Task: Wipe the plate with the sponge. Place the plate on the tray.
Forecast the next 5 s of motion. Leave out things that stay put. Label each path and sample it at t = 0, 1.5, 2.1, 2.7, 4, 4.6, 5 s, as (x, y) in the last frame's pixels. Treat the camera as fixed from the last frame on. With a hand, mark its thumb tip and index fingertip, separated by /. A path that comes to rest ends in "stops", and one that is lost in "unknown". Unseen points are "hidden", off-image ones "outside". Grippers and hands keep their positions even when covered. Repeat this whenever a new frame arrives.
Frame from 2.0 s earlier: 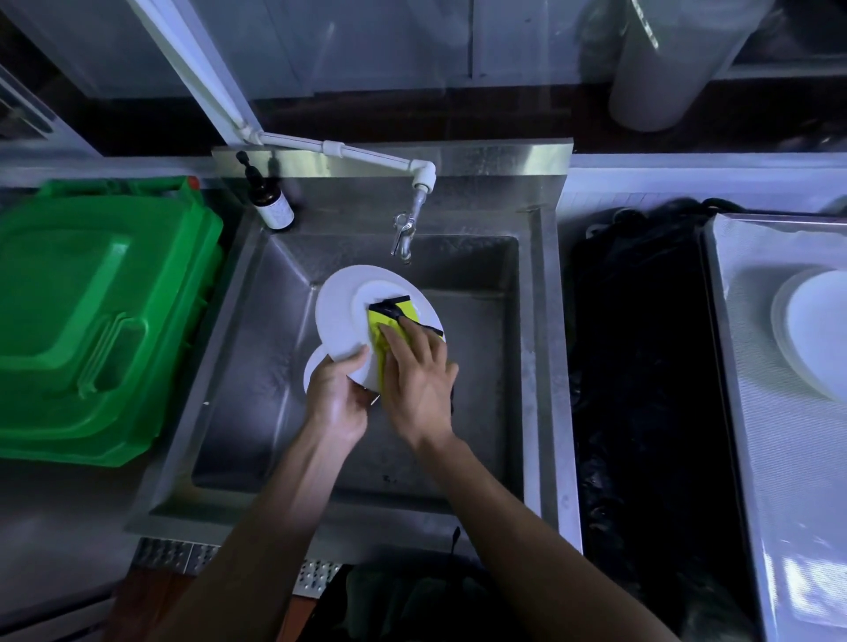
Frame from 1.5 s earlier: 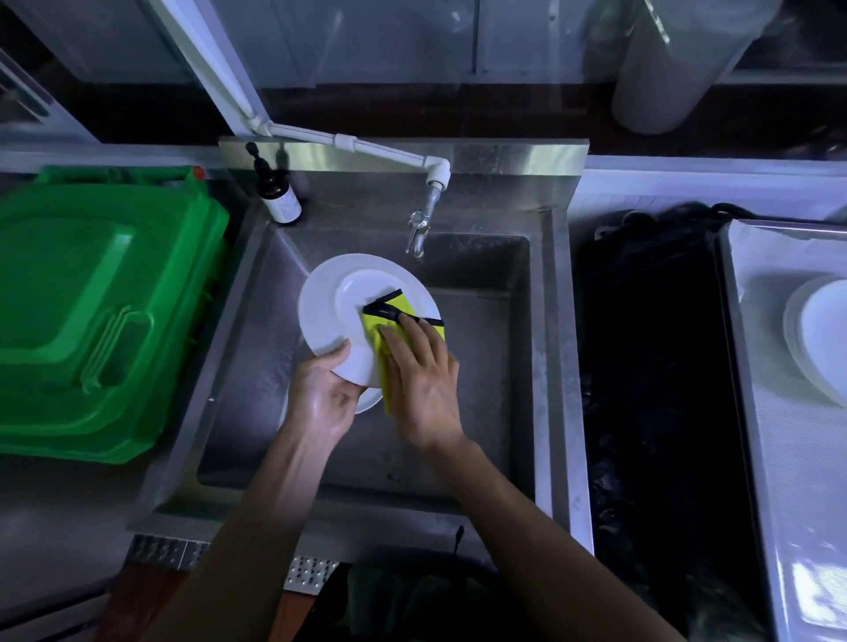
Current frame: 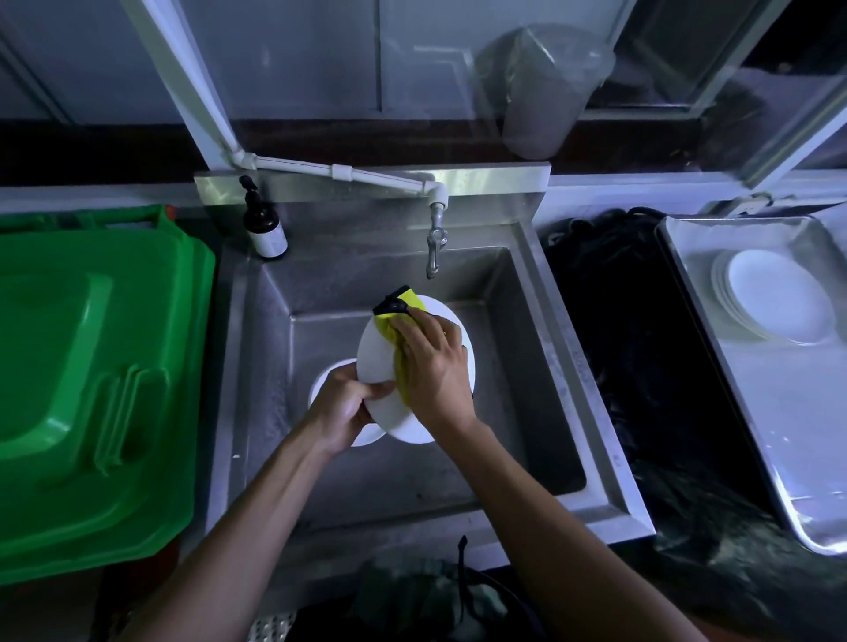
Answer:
yellow sponge cloth with black trim: (400, 328) (812, 370) outside (836, 408) (580, 377) (406, 406) (376, 399)
white plate: (416, 369) (710, 283) (748, 296) (741, 299) (770, 295) stops
left hand: (394, 388)/(403, 371) (729, 299)/(770, 291) (776, 313)/(806, 305) (747, 335)/(790, 316) (495, 381)/(496, 374) (341, 429)/(326, 412) (327, 427)/(327, 425)
right hand: (407, 349)/(393, 323) (824, 353)/(812, 333) outside outside/(836, 379) (582, 359)/(563, 344) (404, 390)/(380, 385) (372, 386)/(354, 388)

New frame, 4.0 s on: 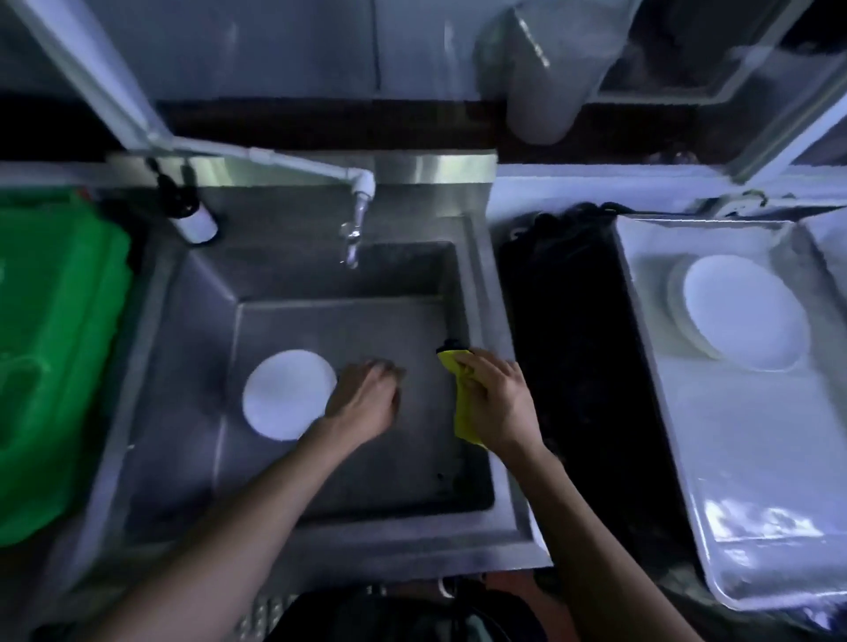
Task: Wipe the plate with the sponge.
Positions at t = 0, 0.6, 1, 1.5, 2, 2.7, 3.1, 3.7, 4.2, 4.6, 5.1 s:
yellow sponge cloth with black trim: (463, 393) (296, 410) (284, 399) (294, 400) (301, 404) (305, 407) (310, 408) (302, 404) (273, 373) (268, 364) (292, 332)
white plate: (290, 394) (290, 394) (290, 394) (290, 394) (287, 397) (285, 396) (291, 396) (310, 400) (313, 378) (325, 391) (311, 389)
left hand: (389, 389)/(397, 381) (245, 428)/(237, 409) (244, 424)/(248, 420) (246, 423)/(244, 414) (249, 430)/(247, 418) (249, 423)/(252, 416) (268, 419)/(261, 408) (279, 429)/(279, 401) (267, 416)/(273, 385) (259, 424)/(285, 393) (256, 427)/(270, 391)
right hand: (468, 374)/(450, 356) (298, 394)/(274, 387) (280, 385)/(263, 387) (295, 389)/(275, 386) (305, 394)/(283, 388) (310, 394)/(291, 387) (311, 394)/(294, 387) (309, 396)/(287, 384) (282, 398)/(273, 368) (275, 409)/(254, 372) (291, 355)/(280, 315)

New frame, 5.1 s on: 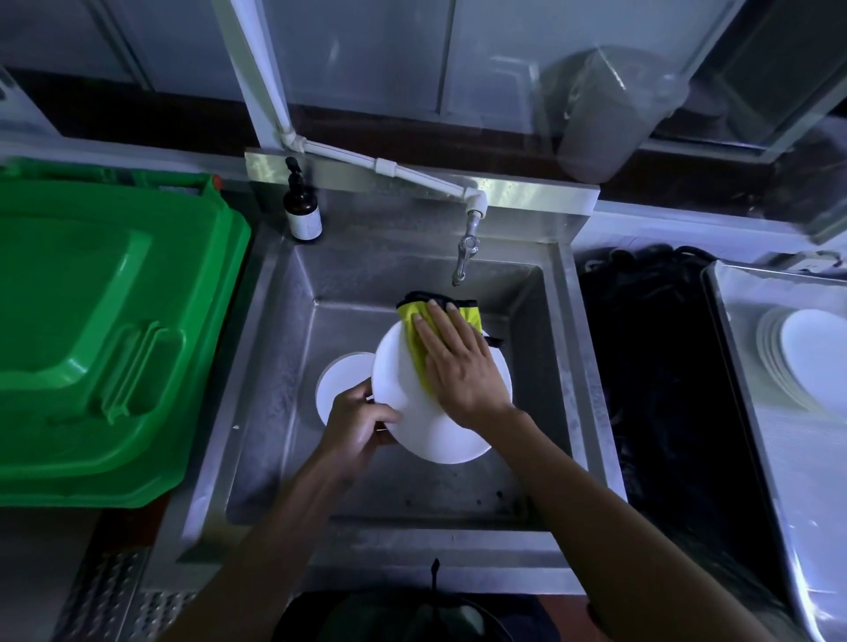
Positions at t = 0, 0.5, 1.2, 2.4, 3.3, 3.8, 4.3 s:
yellow sponge cloth with black trim: (434, 334) (467, 342) (402, 376) (389, 334) (363, 356) (412, 327) (423, 365)
white plate: (442, 390) (430, 368) (404, 362) (400, 396) (402, 405) (385, 382) (389, 364)
left hand: (400, 419)/(409, 386) (397, 409)/(403, 376) (370, 408)/(377, 377) (358, 425)/(370, 392) (356, 429)/(373, 395) (355, 423)/(363, 386) (362, 411)/(365, 378)
right hand: (432, 355)/(424, 316) (460, 371)/(457, 335) (385, 415)/(386, 376) (388, 357)/(376, 319) (367, 377)/(348, 339) (406, 345)/(401, 309) (408, 390)/(413, 352)

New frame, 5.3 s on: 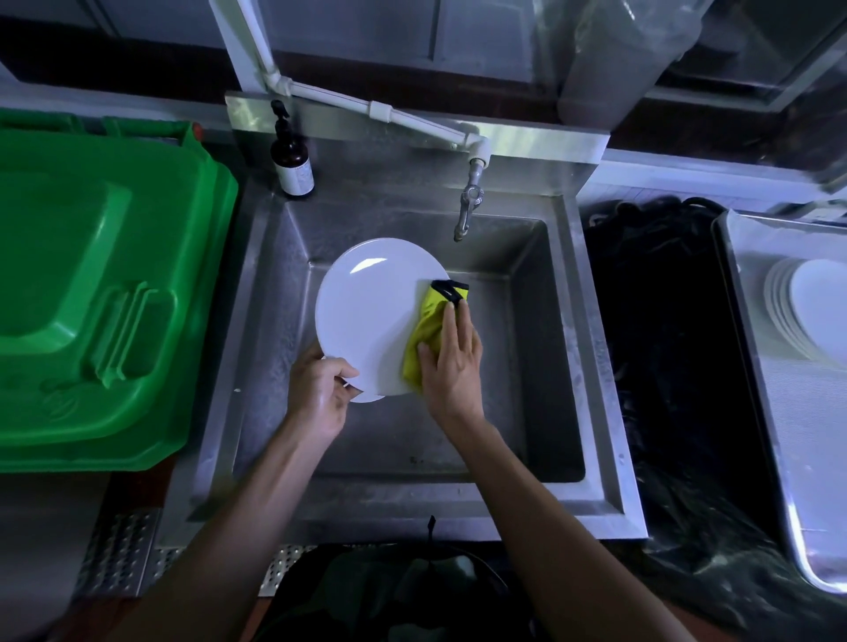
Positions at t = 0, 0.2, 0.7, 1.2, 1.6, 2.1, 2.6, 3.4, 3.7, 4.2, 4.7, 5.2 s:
yellow sponge cloth with black trim: (431, 331) (440, 337) (453, 319) (448, 293) (449, 296) (496, 297) (518, 329) (492, 337) (493, 329) (499, 321) (515, 312) (496, 305)
white plate: (385, 318) (388, 324) (399, 337) (402, 319) (416, 320) (445, 302) (473, 312) (481, 318) (469, 309) (462, 309) (498, 341) (520, 369)
left hand: (355, 376)/(357, 347) (350, 381)/(354, 357) (345, 370)/(343, 357) (353, 312)/(395, 306) (377, 314)/(418, 306) (398, 303)/(427, 320) (451, 309)/(448, 305) (466, 327)/(467, 312) (453, 319)/(460, 315) (456, 329)/(447, 309) (487, 372)/(472, 337) (506, 383)/(506, 358)
right hand: (427, 343)/(450, 306) (440, 332)/(463, 294) (452, 308)/(458, 274) (452, 287)/(451, 262) (457, 293)/(458, 279) (514, 305)/(511, 279) (525, 339)/(529, 303) (501, 339)/(487, 311) (492, 349)/(483, 318) (509, 326)/(500, 304) (528, 304)/(519, 276) (513, 312)/(493, 287)

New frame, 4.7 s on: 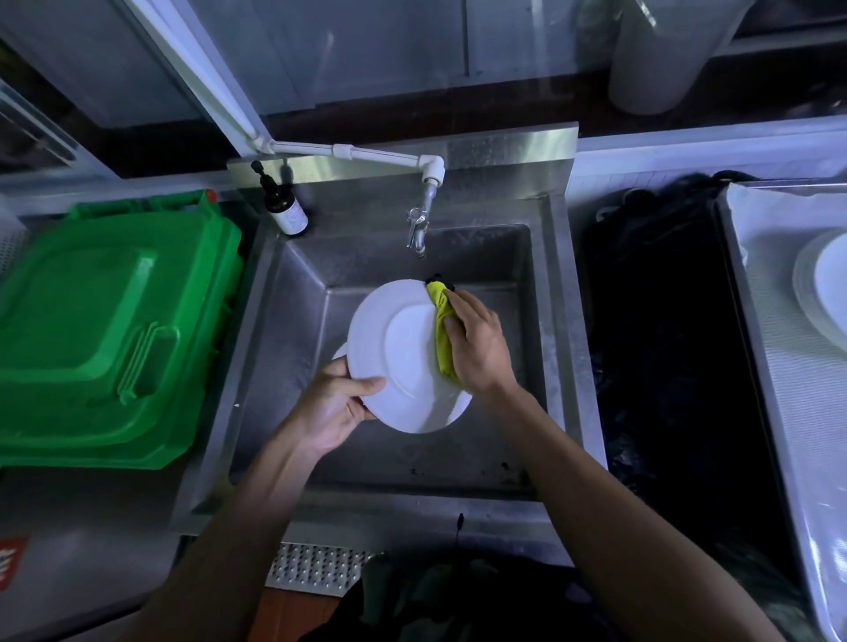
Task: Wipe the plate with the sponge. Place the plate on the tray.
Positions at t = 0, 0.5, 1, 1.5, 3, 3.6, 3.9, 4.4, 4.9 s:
yellow sponge cloth with black trim: (443, 326) (401, 322) (391, 347) (415, 326) (429, 334) (441, 321) (413, 321) (379, 329) (423, 340)
white plate: (410, 356) (426, 383) (424, 384) (412, 373) (383, 330) (409, 362) (419, 381) (410, 362) (390, 333)
left hand: (388, 386)/(392, 353) (406, 397)/(415, 372) (400, 400)/(409, 377) (395, 400)/(399, 373) (362, 355)/(363, 333) (375, 391)/(386, 362) (387, 401)/(399, 372) (384, 382)/(393, 357) (382, 343)/(386, 332)
right hand: (452, 317)/(447, 289) (416, 327)/(401, 304) (399, 371)/(371, 345) (425, 323)/(418, 296) (439, 343)/(432, 317) (451, 313)/(445, 285) (425, 316)/(412, 290) (385, 353)/(372, 323) (434, 371)/(418, 328)

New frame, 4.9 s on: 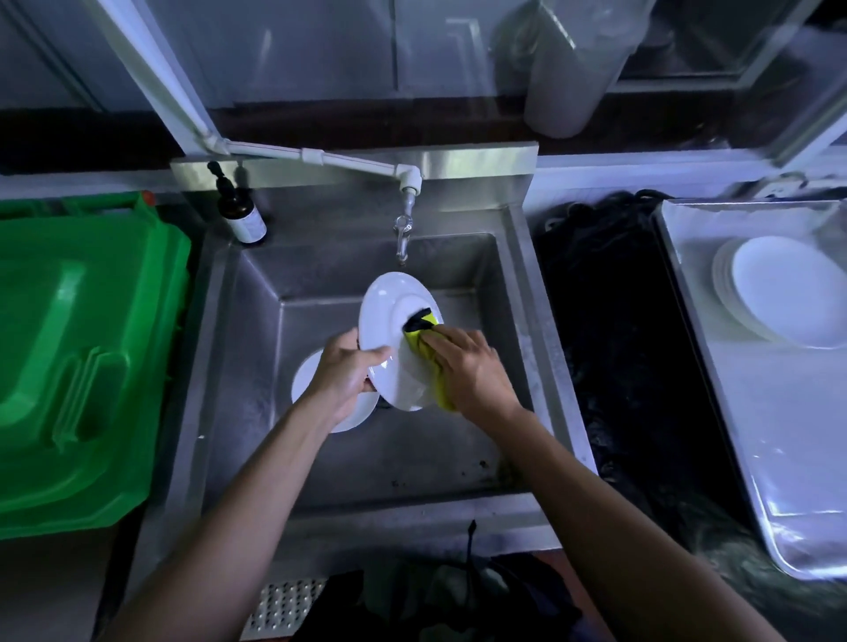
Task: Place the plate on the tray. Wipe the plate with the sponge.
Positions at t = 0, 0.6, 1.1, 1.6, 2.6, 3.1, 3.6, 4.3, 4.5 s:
yellow sponge cloth with black trim: (427, 347) (540, 368) (747, 363) outside (833, 422) (820, 385) (578, 331) (356, 365) (346, 368)
white plate: (401, 342) (500, 291) (705, 252) (823, 280) (808, 291) (810, 293) (810, 293) hidden hidden
left hand: (390, 352)/(393, 341) (461, 316)/(463, 325) (656, 276)/(702, 271) (771, 295)/(821, 293) (752, 333)/(803, 312) (712, 341)/(731, 336) (476, 363)/(484, 347) (305, 399)/(299, 379) (300, 398)/(289, 383)
right hand: (439, 377)/(423, 335) (551, 355)/(539, 331) (761, 360)/(737, 320) outside/(842, 353) (846, 412)/(826, 388) (841, 390)/(819, 352) (592, 329)/(567, 299) (361, 354)/(341, 348) (353, 358)/(330, 351)

